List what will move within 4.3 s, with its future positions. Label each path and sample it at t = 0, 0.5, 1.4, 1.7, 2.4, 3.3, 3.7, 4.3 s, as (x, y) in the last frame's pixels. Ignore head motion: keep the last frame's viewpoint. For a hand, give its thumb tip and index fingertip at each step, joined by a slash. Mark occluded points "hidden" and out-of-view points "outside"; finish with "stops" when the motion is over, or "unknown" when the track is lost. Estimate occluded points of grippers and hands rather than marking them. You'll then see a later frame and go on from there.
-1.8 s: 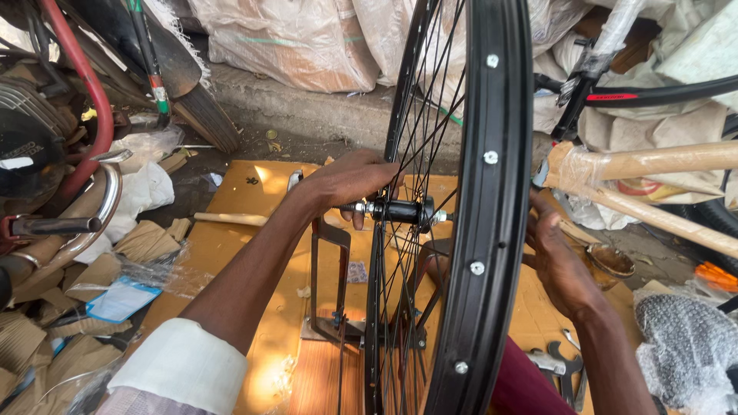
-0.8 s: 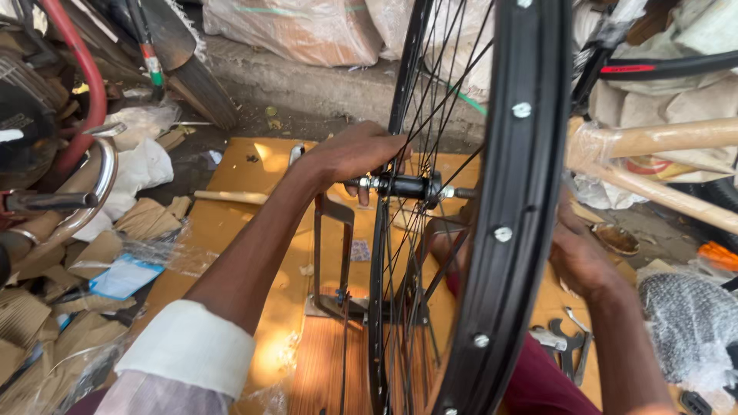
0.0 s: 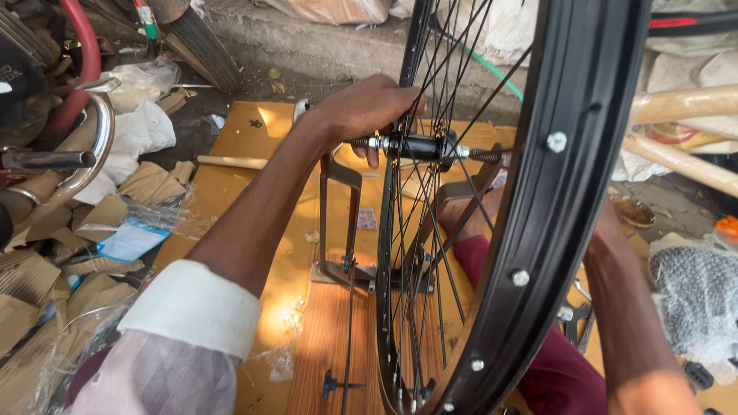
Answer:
black spoked bicycle wheel: (441, 149) (436, 149) (436, 151) (438, 149) (439, 146) (439, 149) (435, 149) (415, 115)
metal truing stand with wooden base: (367, 277) (367, 277) (367, 277) (367, 277) (367, 277) (367, 277) (364, 271) (353, 224)
left hand: (420, 95)/(404, 131) (418, 91)/(407, 124) (432, 86)/(406, 120) (427, 77)/(414, 102) (431, 75)/(386, 127) (419, 73)/(394, 99) (311, 101)/(307, 104) (332, 39)/(330, 50)
right hand: (567, 169)/(556, 181) (531, 179)/(530, 187) (545, 135)/(528, 140) (499, 148)/(491, 163) (536, 83)/(514, 110) (507, 98)/(496, 115) (511, 110)/(500, 126) (502, 97)/(498, 110)

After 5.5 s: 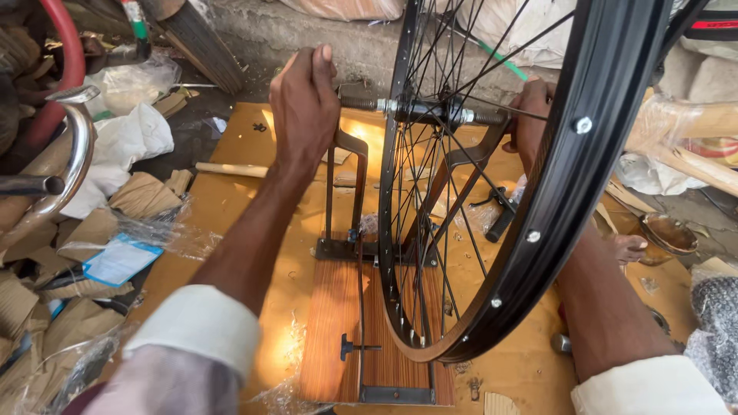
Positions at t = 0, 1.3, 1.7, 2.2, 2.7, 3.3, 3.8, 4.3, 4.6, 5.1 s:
black spoked bicycle wheel: (447, 114) (448, 112) (448, 109) (448, 109) (448, 109) (418, 147) (415, 155) (428, 164) (451, 134) (448, 105)
round silver spoke wrench: outside outside outside outside outside outside (482, 375) (502, 358) (471, 377) (468, 391)
left hand: (341, 4)/(343, 51) (339, 51)/(300, 45) (356, 307)/(377, 333) (370, 301)/(381, 317) (351, 266)/(342, 253) (374, 281)/(395, 279) (419, 338)/(393, 304) (436, 333)/(404, 313) (331, 259)/(330, 280) (321, 276)/(340, 301)
right hand: (531, 47)/(508, 80) (511, 84)/(493, 103) (520, 82)/(500, 96) (519, 63)/(504, 98) (534, 374)/(524, 351) outside (475, 353)/(484, 338) (504, 344)/(496, 347) (474, 352)/(465, 359) (465, 340)/(452, 340)

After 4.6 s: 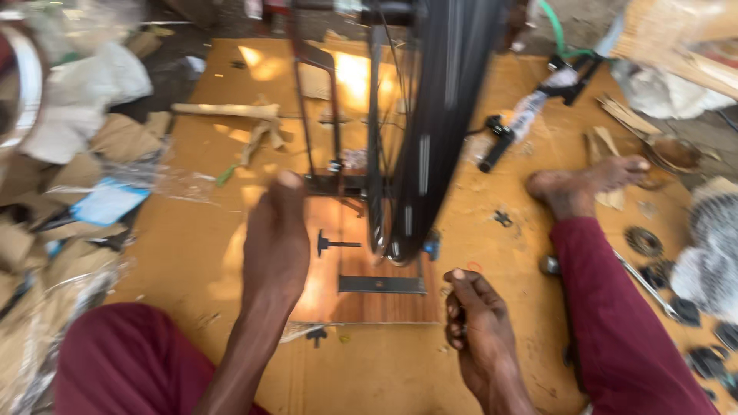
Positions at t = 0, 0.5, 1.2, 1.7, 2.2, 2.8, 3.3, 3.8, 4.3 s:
black spoked bicycle wheel: (432, 46) (430, 12) (428, 12) (429, 19) (423, 49) (401, 60) (403, 125) (399, 136) (380, 61)
round silver spoke wrench: (451, 293) (449, 305) (452, 293) hidden hidden hidden (451, 266) stops
left hand: (300, 178)/(307, 205) (296, 201)/(322, 229) (292, 205)/(320, 230) (267, 197)/(312, 226) (287, 180)/(319, 190) (283, 61)/(305, 13) (356, 97)/(348, 34) (366, 92)/(384, 68) (345, 153)/(393, 147)
right hand: (457, 272)/(449, 280) (449, 263)/(437, 264) (455, 241)/(439, 246) (472, 233)/(433, 266) (477, 228)/(448, 230) (472, 232)/(457, 224) (457, 260)/(455, 249) (435, 272)/(446, 260) (450, 269)/(460, 254)

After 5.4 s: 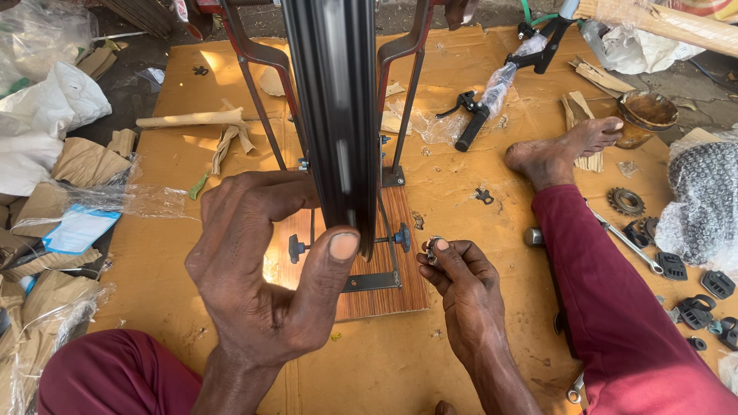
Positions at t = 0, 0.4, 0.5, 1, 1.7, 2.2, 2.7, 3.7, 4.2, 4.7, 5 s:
black spoked bicycle wheel: (334, 52) (327, 53) (324, 49) (321, 49) (317, 20) (303, 29) (315, 12) outside outside outside outside
round silver spoke wrench: (432, 250) (430, 253) (430, 253) (432, 255) (425, 236) (425, 242) (429, 235) (402, 189) (378, 108) outside outside
left hand: (346, 228)/(323, 200) (352, 226)/(333, 226) (350, 233)/(333, 233) (322, 229)/(315, 222) (350, 252)/(346, 239) (346, 259)/(346, 242) (321, 270)/(342, 254) (357, 254)/(349, 225) (357, 145)/(313, 53) outside outside
right hand: (443, 243)/(437, 253) (441, 245)/(435, 254) (440, 245)/(434, 254) (442, 244)/(438, 255) (418, 257)/(429, 238) (412, 263)/(427, 221) (406, 257)/(431, 217) (395, 220)/(405, 159) (361, 92)/(355, 40) outside outside

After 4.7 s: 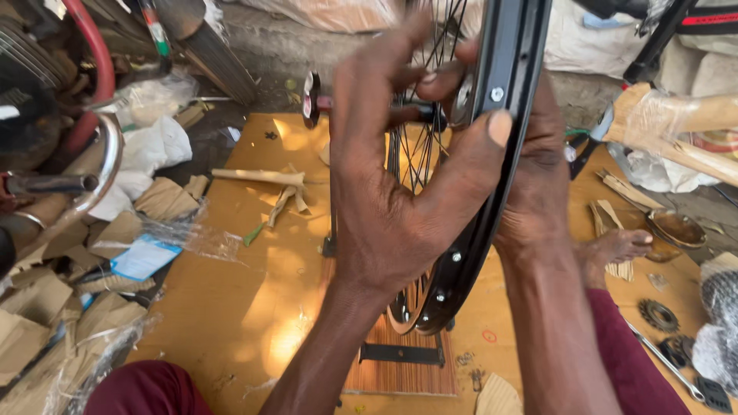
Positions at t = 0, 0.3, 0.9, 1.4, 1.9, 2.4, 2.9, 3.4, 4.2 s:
black spoked bicycle wheel: (444, 115) (471, 112) (480, 117) (444, 111) (443, 110) (440, 117) (477, 124) (483, 121) (482, 130)
round silver spoke wrench: (462, 101) (466, 69) (465, 85) (467, 67) (454, 49) (459, 68) (464, 46) (468, 67) (459, 84)
left hand: (482, 149)/(415, 54) (424, 65)/(486, 87) (432, 62)/(484, 71) (417, 124)/(419, 118) (470, 215)/(473, 192) (497, 80)/(476, 38) (444, 57)/(481, 67) (433, 47)/(463, 109) (424, 44)/(465, 119)
right hand: (463, 114)/(474, 67) (468, 90)/(494, 46) (450, 95)/(498, 52) (452, 100)/(457, 45) (449, 63)/(463, 21) (482, 94)/(473, 65) (471, 81)/(492, 67) (439, 97)/(490, 61) (443, 92)/(497, 57)

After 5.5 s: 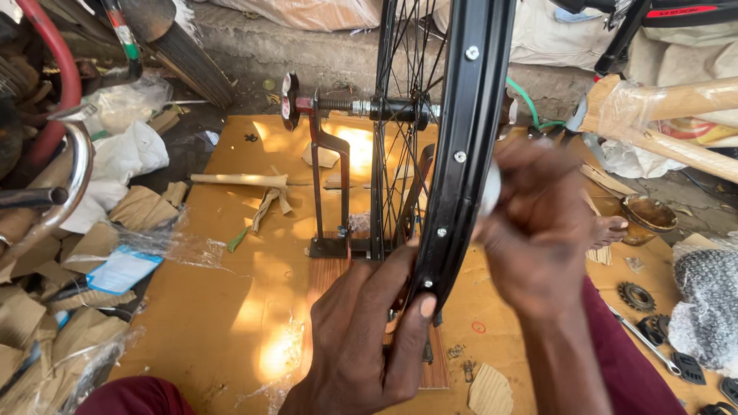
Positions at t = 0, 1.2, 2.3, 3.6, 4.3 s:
black spoked bicycle wheel: (429, 112) (454, 133) (456, 131) (428, 113) (422, 113)
round silver spoke wrench: (490, 188) hidden (432, 89) hidden hidden
left hand: (418, 283)/(407, 239) (424, 60)/(489, 89) (382, 62)/(452, 83) (443, 249)/(435, 213) (464, 56)/(455, 57)
right hand: (461, 197)/(494, 170) (476, 104)/(501, 54) (400, 94)/(469, 74) (461, 75)/(472, 32) (474, 65)/(454, 60)

